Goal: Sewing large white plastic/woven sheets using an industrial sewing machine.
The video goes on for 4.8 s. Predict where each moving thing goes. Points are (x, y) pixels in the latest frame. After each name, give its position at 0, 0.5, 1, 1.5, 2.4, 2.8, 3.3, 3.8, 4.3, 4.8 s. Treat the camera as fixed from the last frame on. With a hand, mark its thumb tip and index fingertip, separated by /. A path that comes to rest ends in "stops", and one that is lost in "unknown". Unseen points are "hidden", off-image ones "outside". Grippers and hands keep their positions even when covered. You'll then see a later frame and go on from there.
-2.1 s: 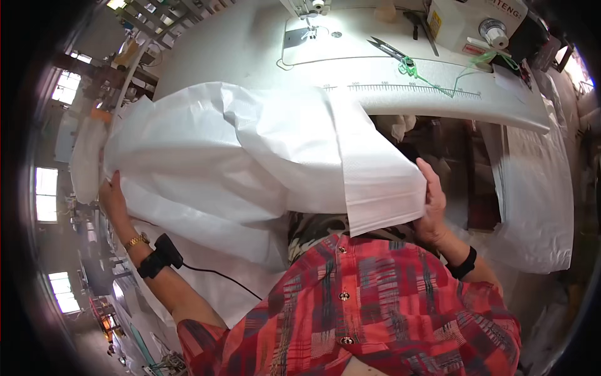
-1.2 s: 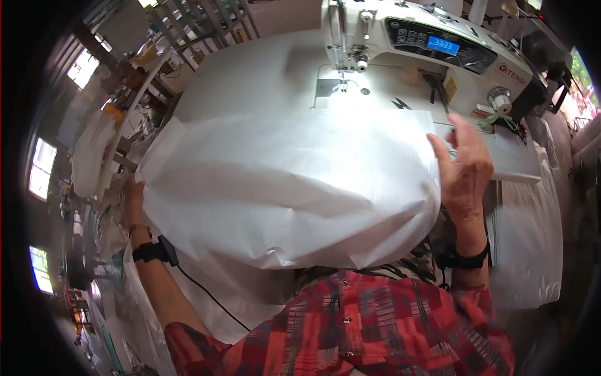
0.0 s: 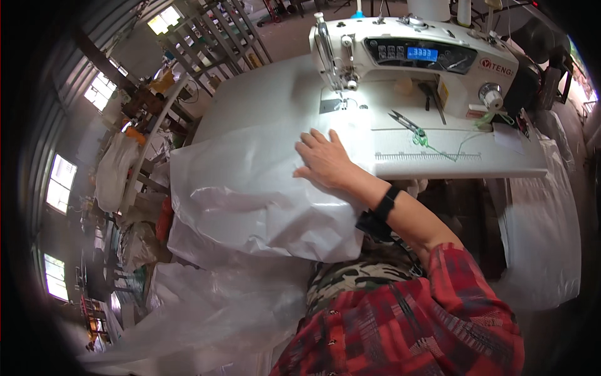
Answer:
white woven plastic sheet: (268, 193) (230, 185) (265, 179) (268, 181) (262, 193) (258, 194) (257, 194) (256, 199) (221, 194) (200, 197)
white woven sack with clear liner: (221, 324) (289, 255) (334, 241) (336, 238) (327, 245) (328, 236) (329, 236) (330, 240) (313, 244) (303, 244)
left hand: (123, 289)/(120, 284) (367, 123)/(360, 125) (365, 130)/(361, 140) (364, 139)/(365, 140) (358, 149)/(358, 149) (363, 150)/(362, 148) (363, 151)/(359, 151) (362, 152)/(357, 153) (310, 183)/(300, 180) (282, 187)/(284, 182)
right hand: (298, 173)/(301, 146) (313, 190)/(307, 170) (370, 145)/(375, 130) (371, 135)/(371, 131) (376, 145)/(381, 130) (370, 146)/(375, 135) (370, 151)/(366, 149) (360, 158)/(364, 154) (373, 150)/(376, 149) (371, 151)/(373, 153)

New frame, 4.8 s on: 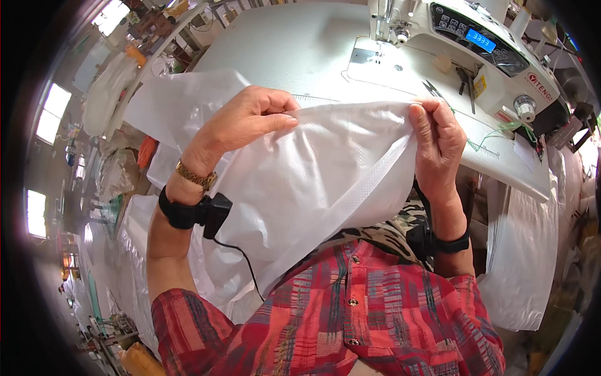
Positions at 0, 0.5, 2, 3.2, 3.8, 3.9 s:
white woven plastic sheet: (193, 113) (218, 112) (363, 143) (345, 161) (204, 69) (201, 69)
white woven sack with clear liner: (291, 193) (291, 213) (264, 171) (289, 160) (291, 147) (289, 148)
left hand: (295, 118)/(298, 114) (386, 124)/(367, 103) (312, 21)/(290, 36) (342, 41)/(330, 49) (327, 21)/(313, 35) (329, 19)/(316, 33)
right hand: (411, 105)/(411, 109) (397, 111)/(398, 106) (301, 197)/(298, 192) (312, 110)/(297, 105) (359, 171)/(360, 186) (360, 175)/(360, 187)

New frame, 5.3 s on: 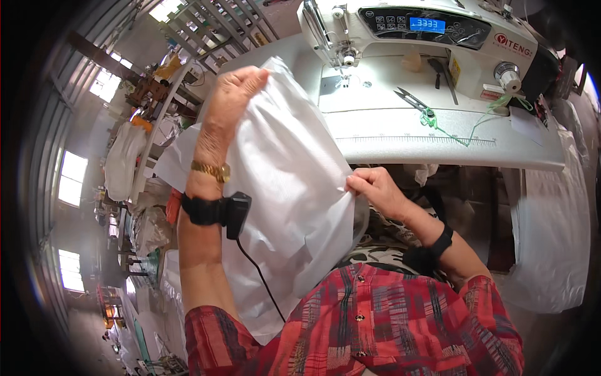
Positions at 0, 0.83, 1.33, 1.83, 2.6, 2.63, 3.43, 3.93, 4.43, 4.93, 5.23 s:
white woven plastic sheet: (178, 162) (216, 161) (223, 174) (213, 172) (209, 165) (210, 164) (213, 161) (218, 164) (230, 157) (218, 160) (217, 163)
white woven sack with clear liner: (282, 202) (306, 219) (317, 231) (309, 226) (308, 211) (308, 211) (316, 199) (324, 210) (320, 200) (289, 188) (300, 196)
left hand: (266, 74)/(264, 94) (344, 116)/(343, 123) (359, 114)/(341, 134) (349, 89)/(336, 95) (339, 88)/(333, 98) (337, 90)/(332, 100) (334, 99)/(322, 111) (340, 99)/(333, 106) (355, 90)/(350, 89) (363, 133)/(353, 103) (358, 126)/(346, 98)
right hand: (345, 186)/(351, 194) (351, 129)/(353, 144) (363, 147)/(370, 122) (353, 160)/(348, 153) (339, 110)/(333, 122) (339, 109)/(333, 123) (352, 136)/(346, 102) (355, 129)/(350, 103) (363, 104)/(360, 101) (357, 107)/(353, 98) (351, 102)/(351, 97)

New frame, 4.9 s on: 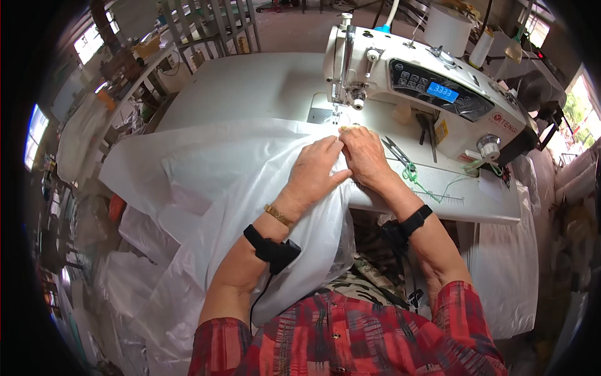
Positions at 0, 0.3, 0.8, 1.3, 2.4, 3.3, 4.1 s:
white woven plastic sheet: (188, 169) (184, 173) (180, 171) (186, 160) (187, 152) (182, 161) (179, 185)
white woven sack with clear liner: (258, 216) (267, 226) (261, 221) (270, 215) (251, 211) (245, 220) (229, 235)
left hand: (346, 174)/(343, 143) (341, 166)/(335, 136) (339, 161)/(332, 136) (337, 154)/(332, 133) (323, 154)/(330, 140) (326, 166)/(320, 140) (248, 311)/(245, 304)
right hand: (343, 147)/(341, 136) (338, 140)/(338, 134) (334, 137)/(333, 135) (338, 136)/(339, 138) (350, 110)/(347, 106) (348, 127)/(345, 121) (315, 240)/(311, 237)

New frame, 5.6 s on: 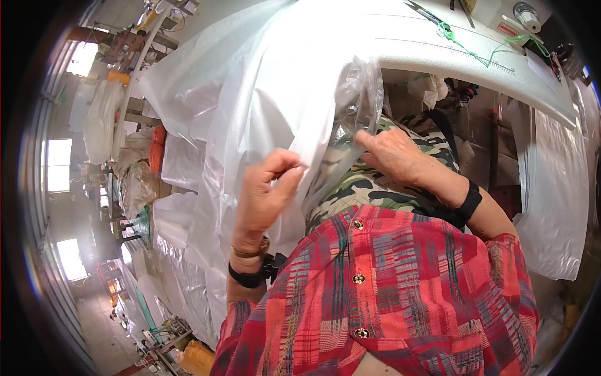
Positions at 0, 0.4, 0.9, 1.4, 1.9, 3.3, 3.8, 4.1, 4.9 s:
white woven plastic sheet: (193, 85) (193, 85) (193, 85) (193, 85) (193, 85) (186, 88) (185, 100) (183, 105) (156, 73)
white woven sack with clear liner: (268, 141) (263, 143) (254, 140) (262, 144) (271, 119) (267, 125) (253, 144) (259, 144) (232, 105)
left hand: (297, 169)/(296, 166) (303, 172)/(304, 167) (289, 159)/(291, 161) (322, 176)/(322, 175) (264, 151)/(264, 152) (260, 142)/(255, 149) (307, 169)/(308, 170) (309, 172)/(304, 178) (298, 192)/(299, 186)
right hand: (367, 156)/(364, 146) (351, 239)/(360, 223) (346, 143)/(346, 146) (330, 187)/(336, 189) (349, 81)/(352, 61) (324, 209)/(310, 210) (311, 223)/(321, 208) (311, 243)/(316, 226) (287, 129)/(282, 111)

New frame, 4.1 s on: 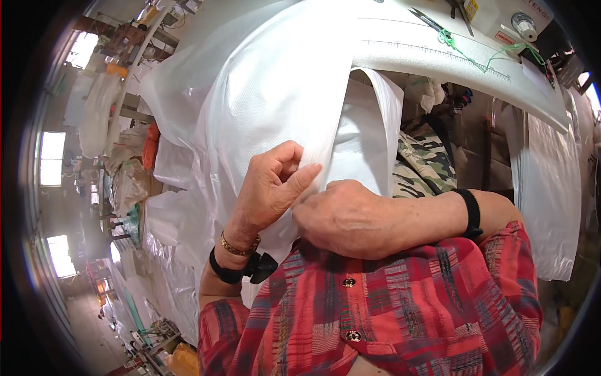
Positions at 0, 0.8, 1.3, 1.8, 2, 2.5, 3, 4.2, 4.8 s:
white woven plastic sheet: (188, 94) (157, 56) (178, 78) (178, 83) (172, 84) (180, 69) (178, 75) (186, 69) (184, 65)
white woven sack with clear liner: (263, 136) (237, 97) (249, 127) (256, 130) (253, 125) (256, 118) (249, 122) (249, 116) (243, 111)
left hand: (312, 165)/(306, 172) (304, 182)/(306, 176) (331, 185)/(326, 187) (364, 187)/(361, 186) (365, 185)/(360, 183) (365, 144)/(364, 138) (364, 119)/(363, 119) (370, 61)/(370, 60) (315, 160)/(292, 133)
right hand: (312, 237)/(317, 220) (288, 125)/(284, 108) (351, 15)/(360, 25) (363, 15)/(364, 13) (366, 38)/(366, 34) (366, 23)/(366, 22) (370, 30)/(372, 30) (367, 15)/(372, 18) (377, 83)/(372, 82)

